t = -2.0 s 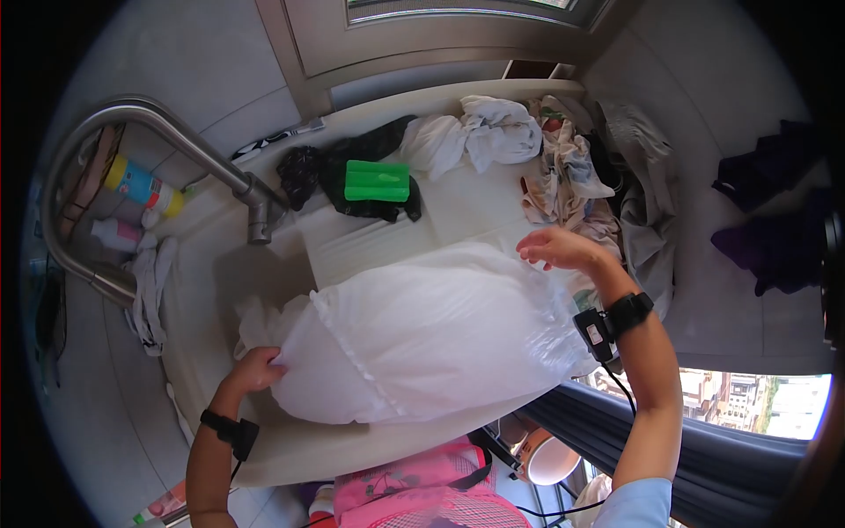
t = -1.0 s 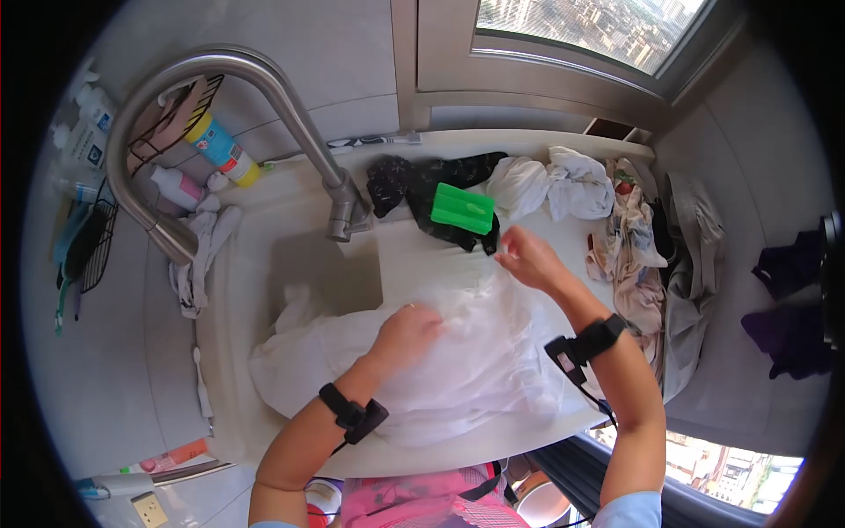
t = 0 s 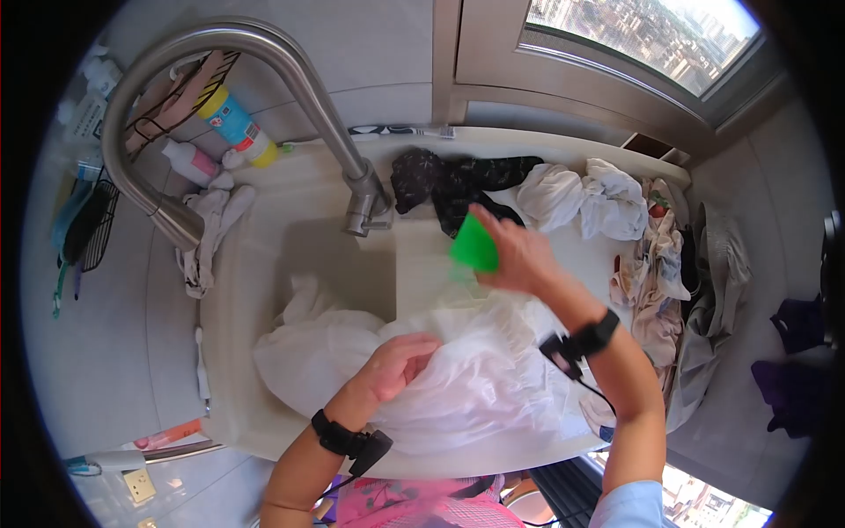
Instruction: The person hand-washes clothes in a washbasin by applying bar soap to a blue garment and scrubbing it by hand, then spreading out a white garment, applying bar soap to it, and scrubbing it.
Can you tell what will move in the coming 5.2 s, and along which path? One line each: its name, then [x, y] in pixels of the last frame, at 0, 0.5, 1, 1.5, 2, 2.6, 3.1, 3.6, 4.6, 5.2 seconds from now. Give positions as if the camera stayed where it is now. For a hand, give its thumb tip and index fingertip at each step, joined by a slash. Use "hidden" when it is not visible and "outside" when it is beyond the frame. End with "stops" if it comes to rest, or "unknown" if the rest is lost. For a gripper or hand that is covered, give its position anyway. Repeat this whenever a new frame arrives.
white garment: [429, 380] [419, 374] [436, 398] [416, 393] [404, 391] [407, 398] [416, 394] [406, 375] [453, 369] [466, 368]
green soap bar: [481, 246] [482, 211] stops
left hand: [430, 344]/[443, 346] [430, 332]/[444, 334] [445, 351]/[471, 360] [443, 355]/[464, 363] [446, 362]/[458, 370] [424, 369]/[450, 377] [327, 340]/[326, 320] [215, 284]/[221, 271] [272, 398]/[268, 385] [277, 384]/[276, 372]
right hand: [486, 271]/[479, 209] [479, 326]/[477, 322] [453, 350]/[462, 369] [445, 362]/[454, 376] [444, 368]/[441, 380] [495, 353]/[486, 379] [533, 398]/[550, 388] [653, 307]/[640, 293] [614, 425]/[611, 431] [574, 345]/[573, 342]

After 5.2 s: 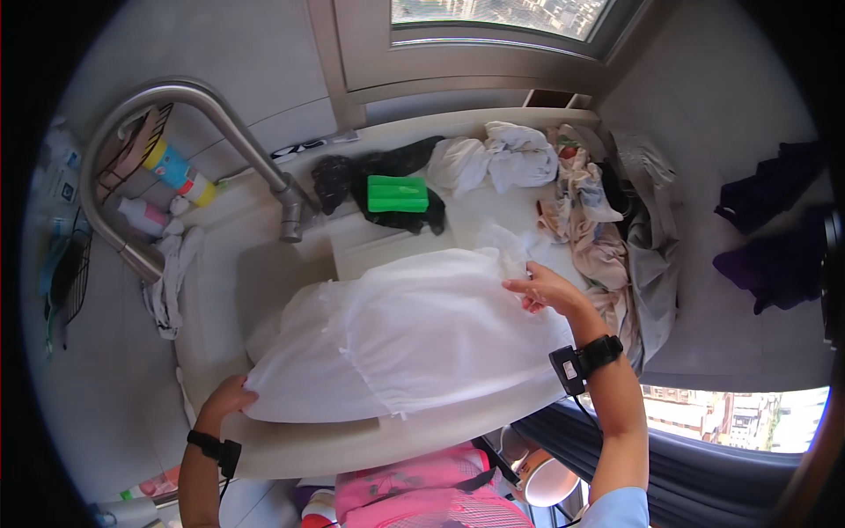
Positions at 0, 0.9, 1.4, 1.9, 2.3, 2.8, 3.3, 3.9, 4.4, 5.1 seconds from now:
white garment: [416, 333] [425, 343] [405, 339] [418, 333] [438, 330] [417, 329] [364, 362] [374, 330] [412, 312] [410, 309]
left hand: [256, 397]/[254, 389] [290, 360]/[280, 318] [281, 318]/[280, 301] [281, 335]/[280, 321] [387, 355]/[387, 302] [401, 383]/[405, 339] [385, 357]/[382, 341] [315, 309]/[315, 293] [299, 360]/[298, 359] [284, 345]/[295, 331]
right hand: [508, 283]/[511, 284] [582, 344]/[593, 323] [542, 289]/[538, 299] [590, 302]/[587, 303] [552, 304]/[568, 291] [524, 296]/[542, 284] [433, 362]/[445, 343] [510, 249]/[505, 225] [601, 232]/[625, 208] [348, 361]/[347, 329]

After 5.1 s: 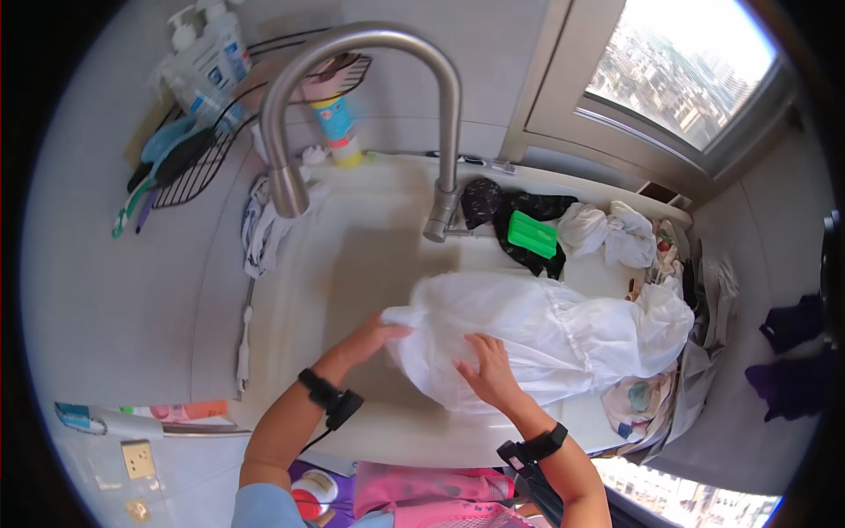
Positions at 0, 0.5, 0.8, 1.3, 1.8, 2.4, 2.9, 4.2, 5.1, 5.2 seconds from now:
white garment: [535, 337] [555, 332] [555, 330] [520, 321] [543, 320] [530, 334] [535, 345] stops
green soap bar: [532, 234] [532, 234] [532, 234] [529, 230] [471, 333] [537, 245] stops
left hand: [408, 331]/[417, 321] [406, 323]/[436, 322] [429, 337]/[440, 323] [427, 364]/[430, 331] [438, 365]/[440, 322] [416, 339]/[425, 325] [385, 330]/[405, 328] [409, 349]/[427, 351] [408, 340]/[439, 345] [390, 344]/[415, 344]
right hand: [459, 364]/[469, 337] [456, 355]/[445, 358] [506, 281]/[511, 268] [536, 251]/[543, 223] [477, 359]/[479, 311] [489, 281]/[497, 259] [414, 355]/[411, 356] [410, 350]/[418, 361] [452, 327]/[457, 344] [462, 339]/[466, 360]

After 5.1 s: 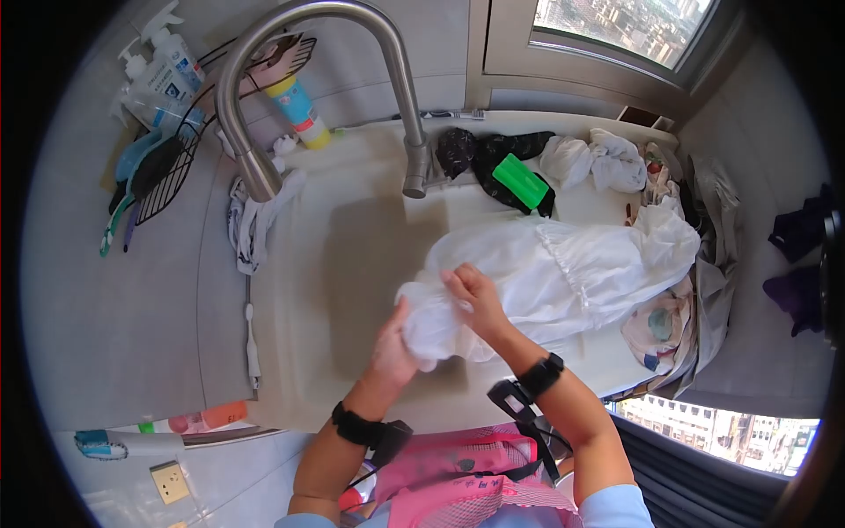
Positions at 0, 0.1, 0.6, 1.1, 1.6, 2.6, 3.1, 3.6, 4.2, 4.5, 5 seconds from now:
white garment: [541, 277] [538, 276] [539, 279] [535, 282] [537, 281] [555, 246] [624, 290] [706, 69] [437, 261] [378, 300] [493, 283]
left hand: [401, 294]/[434, 293] [381, 299]/[409, 296] [402, 312]/[421, 306] [398, 257]/[419, 242] [430, 297]/[441, 296] [423, 279]/[429, 243] [575, 212]/[591, 192] unknown
right hand: [445, 274]/[455, 291] [456, 283]/[466, 305] [408, 334]/[425, 340] [479, 264]/[479, 254] [516, 263]/[506, 271] [635, 44]/[606, 22] [583, 218]/[588, 138] [574, 203]/[623, 182] [471, 197]/[426, 182] [444, 318]/[417, 310] [570, 274]/[566, 264]

